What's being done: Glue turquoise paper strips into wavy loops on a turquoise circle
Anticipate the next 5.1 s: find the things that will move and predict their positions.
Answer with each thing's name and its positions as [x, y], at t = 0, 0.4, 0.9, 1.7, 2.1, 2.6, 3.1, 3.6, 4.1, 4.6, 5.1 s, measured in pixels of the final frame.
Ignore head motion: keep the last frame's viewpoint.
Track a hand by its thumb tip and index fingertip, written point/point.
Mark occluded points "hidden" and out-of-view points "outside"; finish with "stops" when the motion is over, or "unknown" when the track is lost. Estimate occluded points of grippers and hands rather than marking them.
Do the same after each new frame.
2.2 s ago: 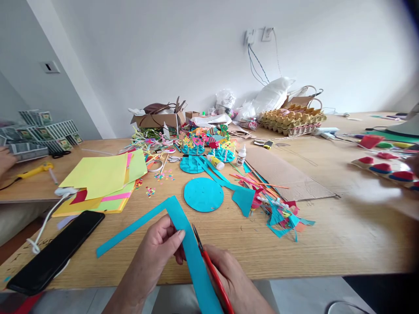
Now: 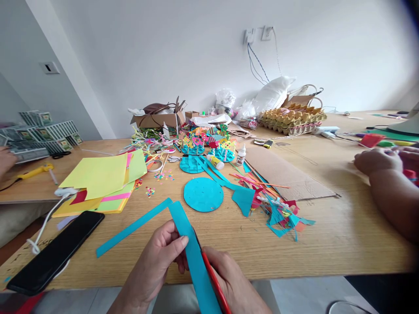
red-handled scissors: [206, 261] [207, 262] [218, 246] [213, 244] [205, 252] [205, 259] [207, 260] [203, 260] [205, 260] [214, 238] [210, 240]
left hand: [192, 236]/[191, 239] [193, 237]/[192, 241] [190, 236]/[189, 240] [189, 230]/[187, 239] [188, 232]/[188, 234] [186, 228]/[186, 235] [187, 227]/[184, 235] [186, 229]/[182, 237] [190, 232]/[187, 240] [188, 234]/[188, 240] [186, 233]/[186, 243]
right hand: [195, 256]/[181, 269] [196, 256]/[181, 274] [204, 243]/[208, 266] [199, 244]/[209, 263] [194, 249]/[190, 273] [193, 259]/[180, 267] [193, 257]/[182, 268] [191, 257]/[180, 270] [195, 256]/[182, 272] [201, 244]/[208, 259] [196, 250]/[197, 267]

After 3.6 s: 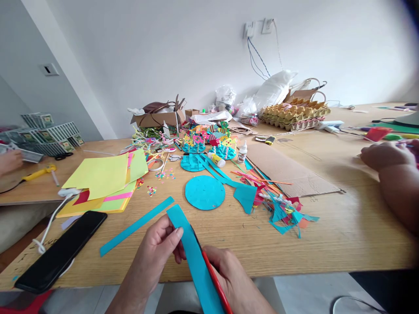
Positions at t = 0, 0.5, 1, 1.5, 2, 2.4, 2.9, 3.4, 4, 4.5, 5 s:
red-handled scissors: [206, 258] [207, 258] [216, 236] [212, 238] [209, 239] [214, 233] [204, 250] [205, 247] [206, 257] stops
turquoise paper strip: [196, 258] [198, 259] [199, 260] [203, 261] [201, 258] [192, 250] [196, 258] [195, 259] [196, 262] stops
left hand: [187, 228]/[184, 235] [191, 231]/[189, 238] [190, 233]/[190, 239] [188, 231]/[188, 241] [187, 229]/[187, 239] [184, 228]/[185, 234] [182, 225]/[182, 230] [181, 223]/[180, 227] [183, 225]/[180, 230] [186, 225]/[183, 234] [185, 226]/[183, 233]
right hand: [193, 256]/[183, 268] [197, 254]/[184, 270] [203, 242]/[210, 257] [198, 248]/[199, 265] [191, 249]/[200, 258] [199, 233]/[209, 251] [197, 250]/[195, 270] [204, 253]/[212, 253] [195, 254]/[199, 265] stops

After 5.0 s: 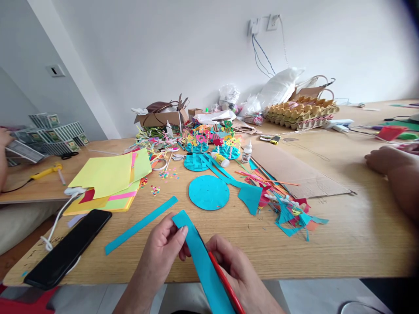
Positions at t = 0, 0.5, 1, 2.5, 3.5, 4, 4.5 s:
turquoise paper strip: [203, 263] [201, 262] [203, 264] [204, 267] [206, 270] stops
left hand: [189, 226]/[188, 234] [189, 226]/[187, 232] [194, 232]/[193, 238] [199, 238]/[198, 245] [202, 241]/[201, 246] [202, 243]/[202, 247] [204, 245]/[207, 246]
right hand: [202, 256]/[206, 267] [202, 257]/[204, 266] [204, 255]/[203, 265] [203, 256]/[206, 262] [205, 252]/[208, 259] [203, 254]/[207, 264] [203, 253]/[209, 260]

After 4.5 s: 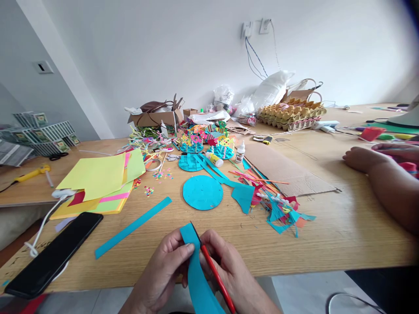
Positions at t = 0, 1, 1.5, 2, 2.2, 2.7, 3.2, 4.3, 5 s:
red-handled scissors: [204, 251] [225, 235] stops
turquoise paper strip: [197, 272] [178, 239] [141, 220] [130, 229] [133, 230] [135, 225] [147, 218] [146, 220] [147, 216]
turquoise paper strip: [134, 227] [134, 227] [134, 227] hidden hidden hidden hidden hidden [144, 212]
left hand: [196, 244]/[200, 245] [162, 217]/[161, 222] [123, 225]/[121, 227] [106, 246]/[110, 238] [106, 248]/[110, 239] [111, 242]/[114, 232] [128, 234]/[135, 227] [132, 231]/[141, 222] [130, 225]/[132, 231]
right hand: [195, 252]/[201, 259] [197, 243]/[190, 226] [174, 211]/[171, 216] [157, 212]/[157, 212] [159, 211]/[159, 210] [167, 208]/[160, 200] [167, 207]/[163, 204] [164, 206]/[160, 204] [168, 203]/[165, 207]

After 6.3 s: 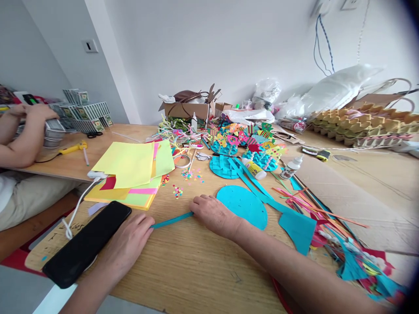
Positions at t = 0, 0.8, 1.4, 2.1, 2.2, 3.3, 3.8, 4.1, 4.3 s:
left hand: [152, 228]/[154, 233] [137, 221]/[142, 213] [140, 228]/[145, 218] [142, 232]/[147, 229] [143, 233]/[147, 228] [142, 234]/[148, 224] [141, 233]/[149, 225] [147, 229]/[150, 228] [145, 229]/[150, 229]
right hand: [196, 211]/[195, 214] [205, 217]/[205, 218] [205, 217]/[204, 222] [212, 223]/[206, 219] [212, 223]/[207, 220] [207, 220]/[203, 222] stops

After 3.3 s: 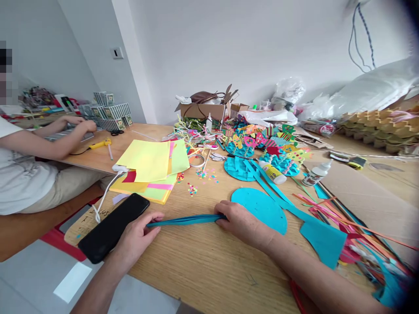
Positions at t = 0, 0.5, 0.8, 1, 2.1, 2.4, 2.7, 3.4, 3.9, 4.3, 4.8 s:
turquoise paper strip: [185, 222] [187, 222] [188, 221] [188, 219] [181, 222] [183, 223] [183, 219] [219, 258] [215, 268] [203, 256] [203, 255]
turquoise paper strip: [185, 218] [187, 218] [188, 218] [188, 218] [181, 219] [183, 220] [183, 218] [219, 258] [215, 268] [203, 256] [203, 255]
left hand: [160, 226]/[164, 217] [158, 224]/[166, 218] [164, 222]/[166, 221] [162, 221]/[166, 222] [159, 223]/[165, 220] [162, 224]/[167, 220] [162, 221]/[165, 222] [215, 232]/[219, 220] [211, 230]/[221, 235] [198, 217]/[201, 218] [196, 213]/[197, 214]
right hand: [221, 220]/[217, 221] [220, 221]/[218, 222] [219, 219]/[216, 222] [220, 221]/[217, 222] [203, 219]/[200, 221] [202, 222]/[200, 220] [204, 217]/[202, 221] [223, 277]/[219, 273] [218, 288]/[215, 293] [225, 303]/outside [269, 291]/[266, 307]

